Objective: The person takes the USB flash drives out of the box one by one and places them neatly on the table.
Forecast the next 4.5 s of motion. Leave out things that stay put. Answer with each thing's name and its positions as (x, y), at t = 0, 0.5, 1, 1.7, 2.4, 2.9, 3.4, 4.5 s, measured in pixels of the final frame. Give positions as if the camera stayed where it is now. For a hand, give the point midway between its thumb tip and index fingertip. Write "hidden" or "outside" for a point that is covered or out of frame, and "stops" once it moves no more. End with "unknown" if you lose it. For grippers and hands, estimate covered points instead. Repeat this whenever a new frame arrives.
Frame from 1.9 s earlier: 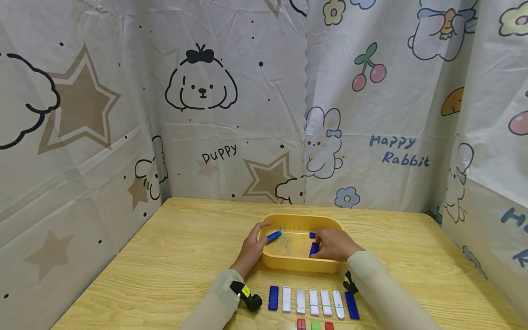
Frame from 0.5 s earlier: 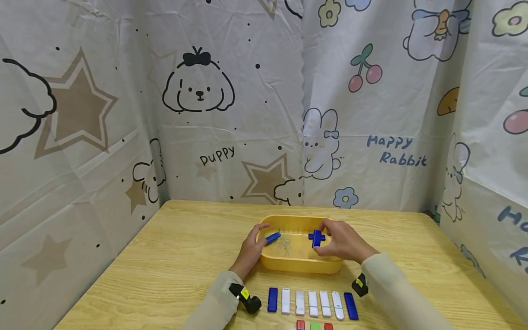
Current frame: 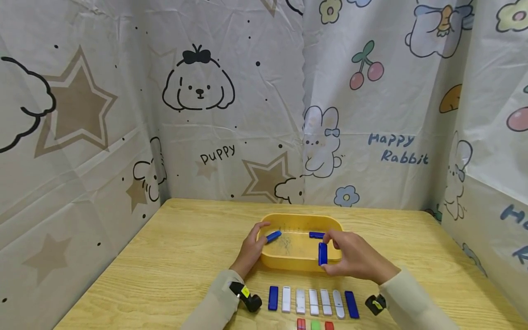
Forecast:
dark blue USB flash drive: (323, 254) (333, 286) (342, 316) (345, 328) stops
right hand: (314, 253) (323, 283) (330, 311) (333, 329) outside (333, 329) (334, 318) (311, 237)

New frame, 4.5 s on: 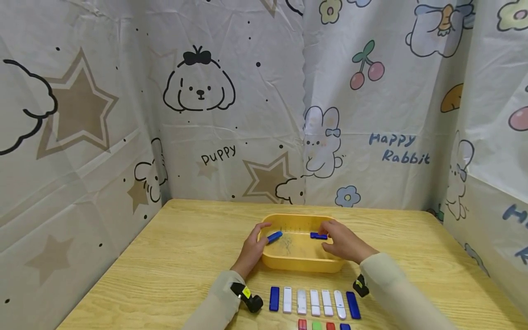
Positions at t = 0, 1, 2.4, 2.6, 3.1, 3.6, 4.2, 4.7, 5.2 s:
dark blue USB flash drive: (318, 237) (315, 235) (317, 242) (316, 243) (316, 245) (314, 240) (307, 242) (294, 285) (289, 312)
right hand: (312, 238) (310, 238) (309, 244) (309, 244) (308, 246) (305, 239) (299, 242) (285, 282) (279, 307)

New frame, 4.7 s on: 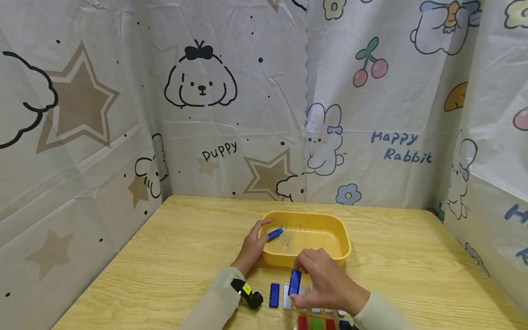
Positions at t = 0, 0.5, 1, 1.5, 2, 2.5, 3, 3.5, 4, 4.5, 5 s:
dark blue USB flash drive: (295, 282) (290, 309) (288, 322) stops
right hand: (286, 279) (280, 304) (280, 320) (279, 322) (279, 320) (279, 320) (278, 317) (277, 273) (275, 237) (272, 235) (267, 236)

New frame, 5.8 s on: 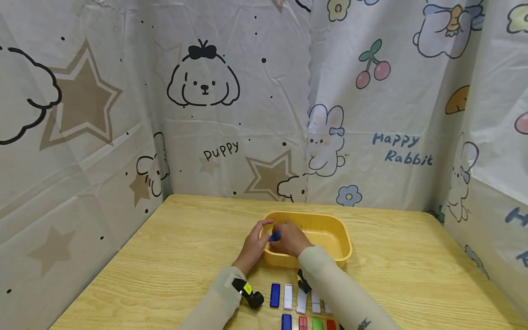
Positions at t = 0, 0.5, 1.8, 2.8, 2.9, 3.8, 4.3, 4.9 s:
rounded metallic blue USB flash drive: (275, 237) (275, 235) (276, 235) (323, 269) (329, 277) (361, 325) (362, 329) (360, 329)
right hand: (266, 238) (271, 240) (274, 237) (314, 267) (319, 275) (348, 324) stops

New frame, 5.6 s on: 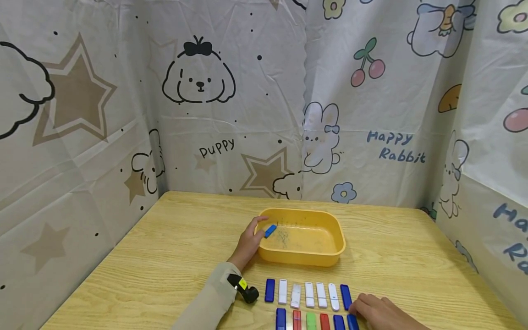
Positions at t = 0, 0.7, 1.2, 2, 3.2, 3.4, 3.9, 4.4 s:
right hand: (340, 320) (340, 318) (315, 287) (276, 236) (262, 231) (260, 233) (261, 236) (262, 237)

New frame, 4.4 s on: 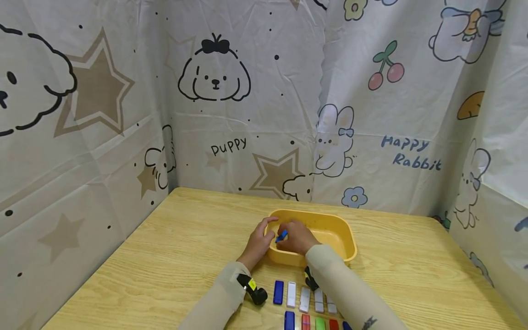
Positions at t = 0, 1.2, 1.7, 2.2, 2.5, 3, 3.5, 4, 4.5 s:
light blue USB flash drive: (282, 236) (283, 236) (281, 234) (287, 233) (286, 249) (281, 292) (278, 313) (276, 325) (276, 324)
right hand: (272, 238) (274, 236) (273, 232) (281, 236) (281, 252) (277, 292) (273, 312) (272, 321) (271, 321)

